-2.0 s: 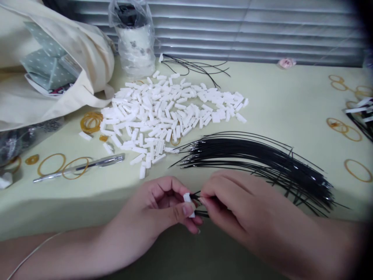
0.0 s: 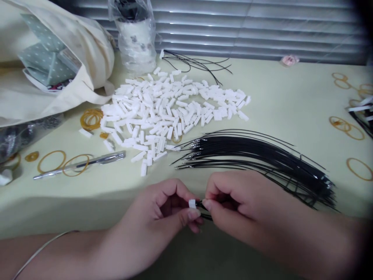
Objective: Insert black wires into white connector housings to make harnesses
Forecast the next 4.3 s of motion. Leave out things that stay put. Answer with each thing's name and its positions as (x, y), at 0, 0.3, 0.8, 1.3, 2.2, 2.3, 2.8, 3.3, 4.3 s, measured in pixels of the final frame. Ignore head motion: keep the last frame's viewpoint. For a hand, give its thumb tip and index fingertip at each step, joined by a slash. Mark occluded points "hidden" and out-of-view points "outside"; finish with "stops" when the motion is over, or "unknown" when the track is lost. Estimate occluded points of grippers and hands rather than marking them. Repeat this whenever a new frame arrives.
white connector housing with black wires: (192, 205) (194, 206) (192, 200) (198, 210) (192, 197) (191, 197) (194, 201) (192, 200) (190, 192)
black wire with metal tip: hidden hidden hidden hidden hidden hidden hidden (247, 168) (248, 187)
left hand: (202, 211)/(197, 213) (202, 211)/(199, 212) (204, 202)/(194, 200) (206, 214)/(200, 208) (197, 201)/(193, 192) (198, 201)/(193, 193) (202, 203)/(193, 198) (201, 202)/(192, 197) (197, 195)/(190, 188)
right hand: (211, 205)/(218, 220) (210, 198)/(215, 212) (211, 156)/(212, 160) (211, 158)/(208, 162) (221, 198)/(218, 208) (218, 198)/(216, 208) (213, 177)/(214, 183) (217, 166)/(215, 171) (234, 179)/(233, 188)

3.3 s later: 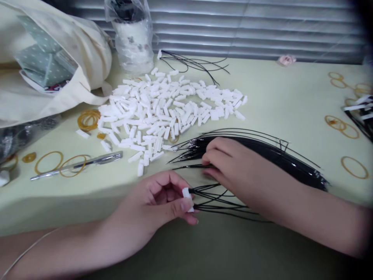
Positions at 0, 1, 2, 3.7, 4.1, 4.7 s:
white connector housing with black wires: (188, 199) (185, 192) stops
black wire with metal tip: (242, 167) (241, 186) (234, 200) (255, 194) (257, 197) (260, 202)
left hand: (195, 201)/(188, 196) (192, 194)/(186, 187) (194, 193)/(186, 189) (192, 191)/(184, 185) (191, 193)/(184, 187) (192, 191)/(185, 189)
right hand: (213, 166)/(211, 170) (227, 178)/(228, 187) (218, 201)/(216, 211) (232, 201)/(244, 209) (234, 205)/(245, 211) (236, 199)/(239, 209)

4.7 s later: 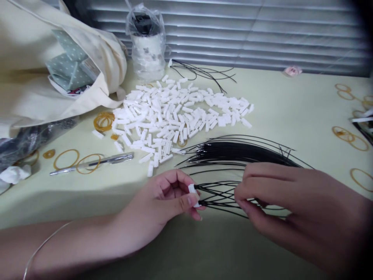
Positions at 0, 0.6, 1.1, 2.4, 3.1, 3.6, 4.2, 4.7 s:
right hand: (244, 203)/(247, 213) (218, 213)/(218, 230) (224, 210)/(217, 204) (272, 215)/(275, 201) unknown

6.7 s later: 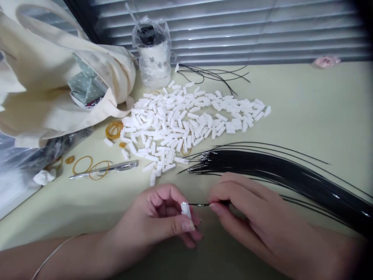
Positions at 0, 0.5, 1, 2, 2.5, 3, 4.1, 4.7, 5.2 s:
white connector housing: (186, 212) (186, 213) (186, 211) (186, 216) (187, 217) (188, 220) (190, 214) (185, 210) (186, 211)
black wire with metal tip: (230, 204) (233, 207) (234, 208) (239, 206) (199, 210) (196, 212) (247, 216) hidden hidden
left hand: (198, 223)/(189, 214) (197, 225)/(186, 214) (199, 222)/(186, 215) (201, 230)/(187, 222) (201, 230)/(187, 221) (205, 237)/(188, 225) (199, 226)/(195, 218) (197, 218)/(187, 209) (197, 221)/(186, 211)
right hand: (214, 203)/(215, 210) (221, 206)/(220, 218) (224, 207)/(220, 218) (225, 207)/(219, 216) (211, 212)/(213, 227) (209, 208)/(208, 224) (212, 174)/(211, 180) (207, 180)/(209, 186) (219, 206)/(219, 222)

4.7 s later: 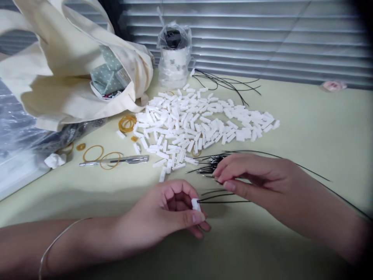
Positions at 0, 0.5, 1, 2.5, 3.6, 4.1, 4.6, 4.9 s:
white connector housing: (196, 207) (198, 208) (197, 209) (199, 208) (201, 218) (199, 210) stops
black wire with metal tip: hidden hidden hidden hidden (244, 181) (249, 176) (239, 212) (232, 222)
left hand: (209, 215)/(197, 206) (209, 218)/(198, 208) (209, 219)/(197, 209) (208, 213)/(196, 206) (212, 228)/(199, 219) (209, 215)/(196, 208) (206, 212)/(196, 205) (209, 217)/(196, 209)
right hand: (223, 181)/(223, 186) (230, 206)/(228, 222) (226, 201)/(226, 216) (227, 211)/(226, 228) (225, 177)/(225, 181) (235, 178)/(238, 189) (227, 209)/(229, 225) (227, 215)/(221, 231)

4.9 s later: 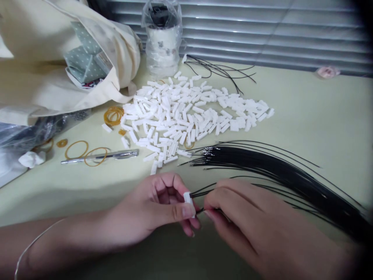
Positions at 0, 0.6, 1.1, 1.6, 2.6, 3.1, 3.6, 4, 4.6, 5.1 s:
white connector housing: (189, 205) (190, 204) (188, 200) (188, 201) (189, 203) (188, 235) (188, 213) (192, 221) (192, 207) (192, 207)
black wire with metal tip: (224, 213) (239, 196) hidden hidden hidden hidden hidden hidden hidden hidden
black wire with metal tip: hidden (225, 169) (231, 203) (226, 202) (217, 210) hidden hidden hidden hidden hidden
black wire with metal tip: hidden hidden hidden hidden hidden hidden hidden (220, 168) (231, 188) (229, 196)
left hand: (200, 210)/(187, 203) (201, 211)/(186, 203) (198, 204)/(187, 197) (198, 203)/(184, 196) (198, 209)/(186, 202) (195, 228)/(207, 240) (190, 207)/(203, 210) (202, 228)/(200, 209) (199, 212)/(199, 195) (198, 210)/(197, 199)
right hand: (219, 207)/(214, 223) (223, 167)/(222, 175) (236, 193)/(229, 197) (222, 202)/(217, 214) (216, 209)/(213, 216) (279, 236)/(252, 232) unknown

